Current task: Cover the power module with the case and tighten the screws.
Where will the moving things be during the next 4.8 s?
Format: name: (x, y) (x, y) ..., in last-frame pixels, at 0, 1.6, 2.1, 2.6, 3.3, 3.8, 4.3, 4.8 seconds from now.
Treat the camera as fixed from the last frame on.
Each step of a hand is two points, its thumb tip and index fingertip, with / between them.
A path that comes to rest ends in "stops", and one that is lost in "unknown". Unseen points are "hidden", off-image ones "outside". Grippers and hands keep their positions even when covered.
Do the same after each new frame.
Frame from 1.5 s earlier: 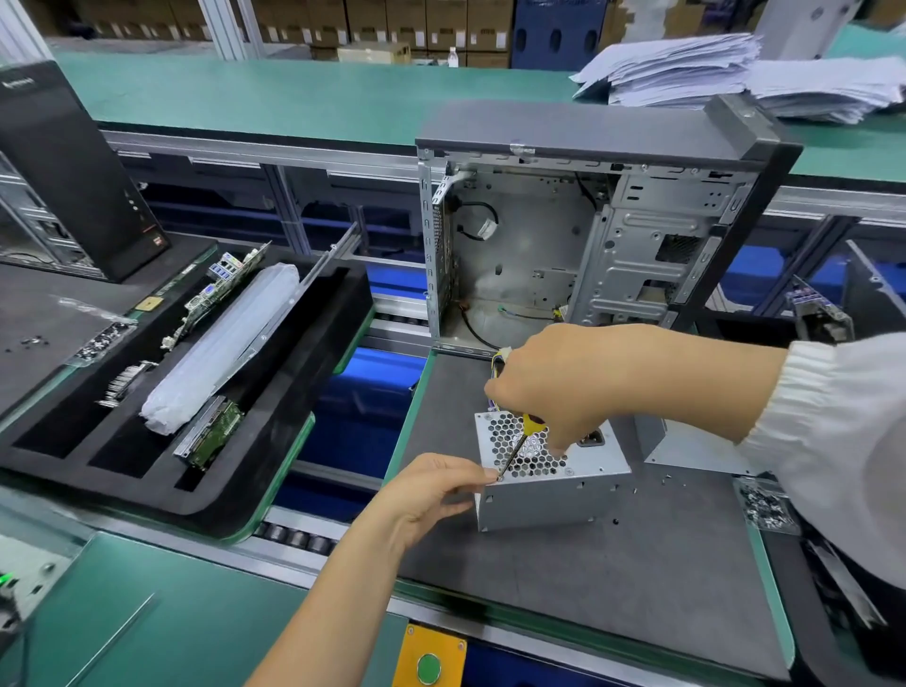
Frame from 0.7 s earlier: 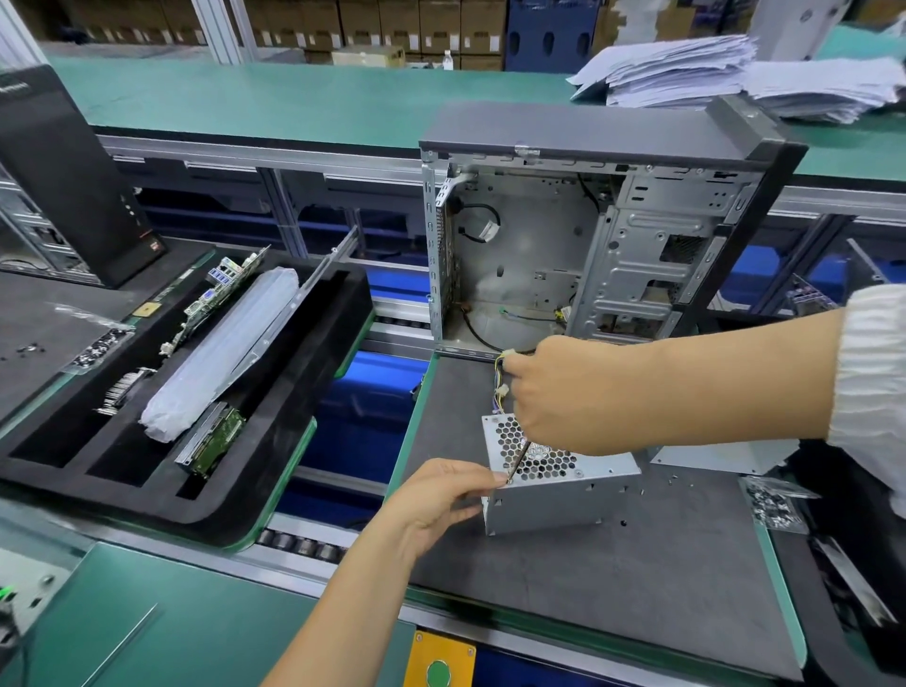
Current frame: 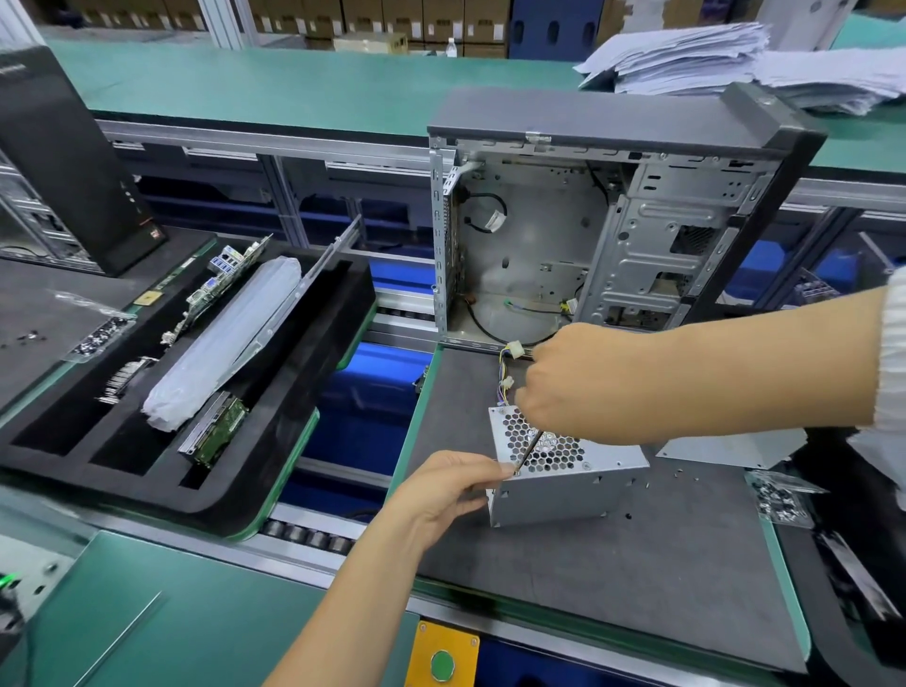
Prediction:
yellow and black screwdriver: (529, 446) (539, 430) (530, 446) (531, 445) (531, 451) (532, 450) (535, 444) (571, 400)
left hand: (518, 471)/(516, 478) (521, 483)/(521, 467) stops
right hand: (566, 386)/(568, 401) (539, 389)/(531, 397) (572, 408)/(529, 378) (610, 436)/(582, 416) (573, 392)/(572, 409) (564, 401)/(562, 413) (572, 389)/(548, 400) (561, 409)/(565, 382)

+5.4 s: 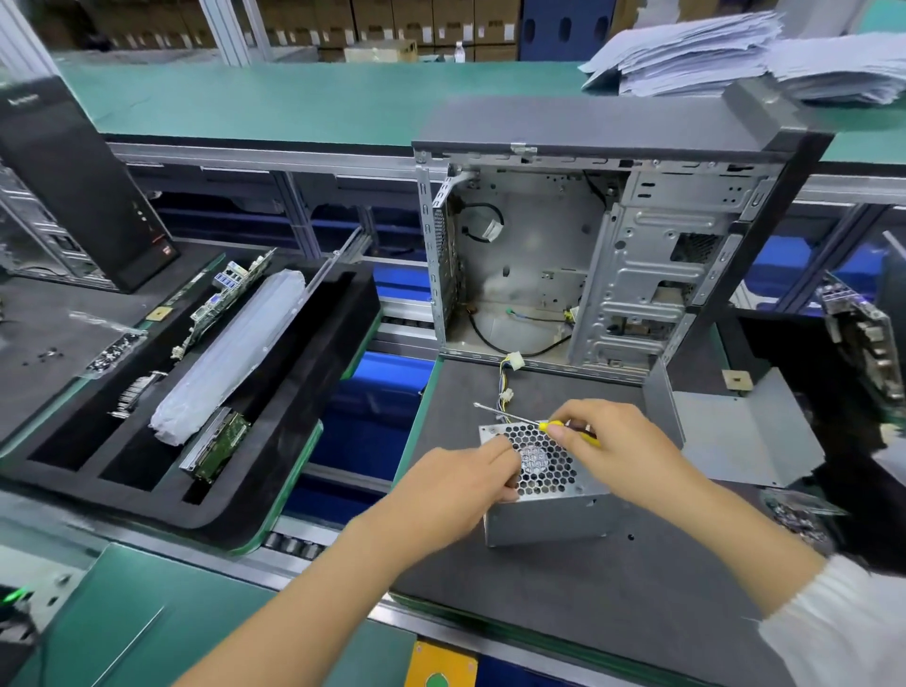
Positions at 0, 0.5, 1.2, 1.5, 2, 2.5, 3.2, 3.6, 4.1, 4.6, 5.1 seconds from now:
yellow and black screwdriver: (551, 426) (561, 443) (565, 445) (567, 454) (586, 466) (578, 456) (533, 443) stops
left hand: (521, 479)/(508, 470) (508, 490)/(503, 493) (508, 495)/(510, 491) (508, 496)/(509, 493) (510, 498)/(514, 491) (512, 503)/(511, 486) (512, 501)/(510, 493) (511, 507)/(506, 475) (509, 502)/(511, 480) (509, 500)/(509, 492) (507, 500)/(511, 490)
right hand: (545, 424)/(544, 428) (557, 439)/(554, 449) (559, 447)/(558, 452) (560, 453)/(559, 458) (577, 469)/(585, 474) (562, 456)/(569, 456) (533, 427)/(548, 419) (520, 441)/(543, 420) (524, 431)/(547, 414) (518, 441)/(546, 417) (519, 441)/(549, 414)

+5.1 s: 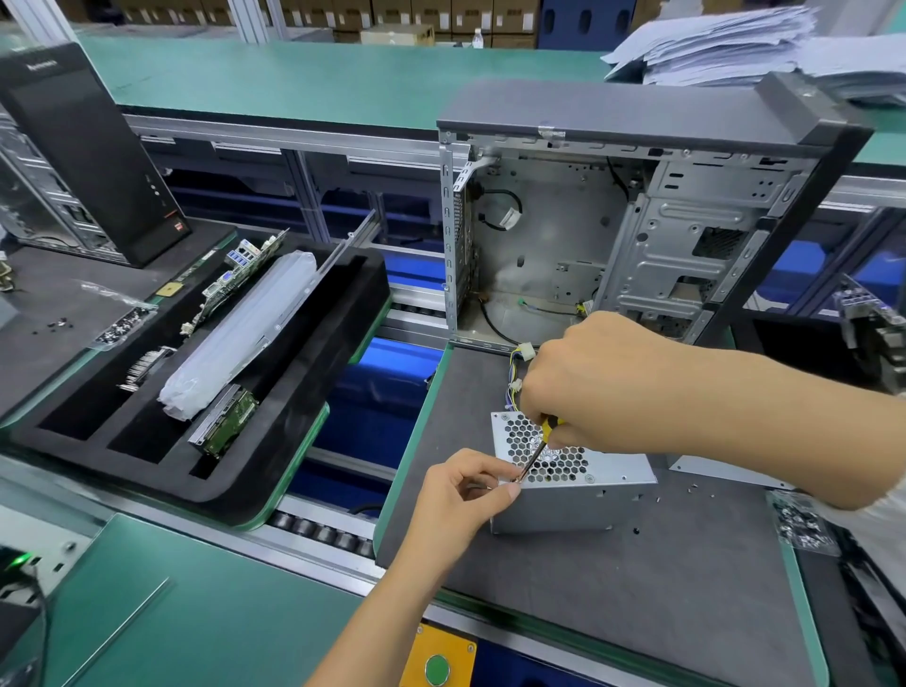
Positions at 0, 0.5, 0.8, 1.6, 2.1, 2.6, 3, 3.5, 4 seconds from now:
yellow and black screwdriver: (548, 428) (541, 430) (540, 433) (537, 429) (541, 429) (538, 427) (544, 434) (536, 433) (520, 455)
right hand: (537, 426)/(571, 400) (543, 406)/(566, 399) (543, 409)/(538, 407) (540, 405)/(532, 401) (540, 403)/(537, 399) (532, 410)/(550, 397) (532, 426)/(536, 397) (554, 382)/(551, 396) (549, 391)/(547, 413)

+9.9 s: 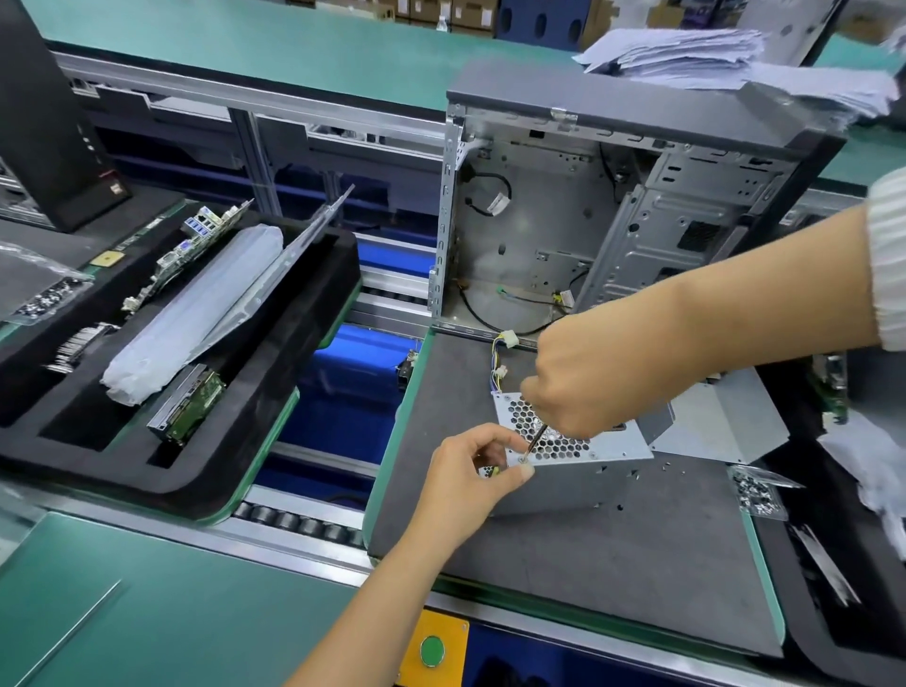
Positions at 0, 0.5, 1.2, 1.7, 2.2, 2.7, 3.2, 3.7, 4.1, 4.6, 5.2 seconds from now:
yellow and black screwdriver: (538, 436) (542, 439) (548, 444) (625, 369) (638, 387) (641, 502) (637, 504) (687, 488) (704, 482) (641, 413) (614, 409)
power supply module with cables: (569, 458) (568, 457) (564, 467) (570, 449) (567, 442) (545, 466) (557, 470) (561, 471) (556, 475) (552, 476) (547, 476)
left hand: (534, 466)/(531, 453) (532, 467)/(529, 454) (530, 467)/(533, 448) (524, 448)/(505, 398) (534, 420)/(549, 437) (531, 523)/(530, 459) (517, 402)/(512, 405) (576, 379)/(574, 351) (608, 392)/(602, 388) (615, 393)/(607, 409) (589, 400)/(577, 391)

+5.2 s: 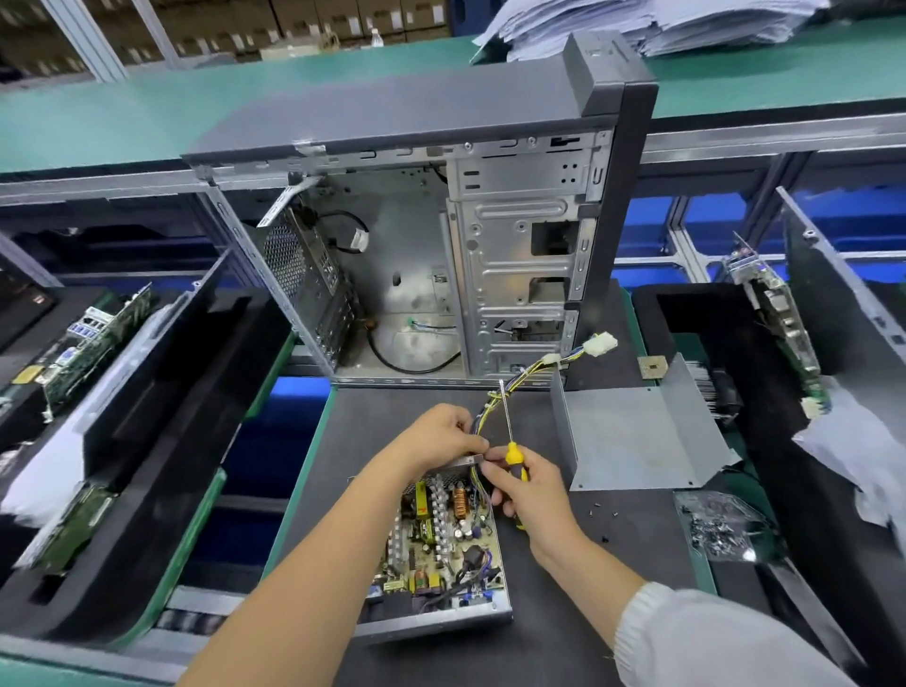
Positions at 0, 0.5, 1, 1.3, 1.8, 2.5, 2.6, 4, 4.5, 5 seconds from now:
yellow and black screwdriver: (514, 453) (509, 462) (557, 417) (598, 410) (633, 363) (475, 428) (489, 504) (531, 554) (529, 565) (516, 461)
power supply module with cables: (442, 550) (442, 549) (447, 554) (436, 555) (404, 571) outside outside outside outside outside
gray metal power supply cover: (641, 432) (641, 432) (655, 422) (625, 413) (556, 398) (366, 450) (387, 461) (434, 526) stops
left hand: (488, 445)/(464, 441) (475, 435)/(456, 450) (493, 422)/(479, 417) (448, 418)/(433, 401) (442, 386)/(432, 380) (268, 465)/(296, 428) (303, 477)/(325, 439) (349, 518)/(383, 541) (354, 516)/(385, 539) (365, 503)/(365, 477)
right hand: (486, 466)/(483, 460) (489, 465)/(483, 478) (561, 419)/(578, 427) (614, 414)/(629, 438) (579, 387)/(607, 414) (436, 432)/(433, 442) (440, 420)/(434, 464) (475, 527)/(478, 525) (474, 523)/(478, 533) (479, 469)/(483, 443)

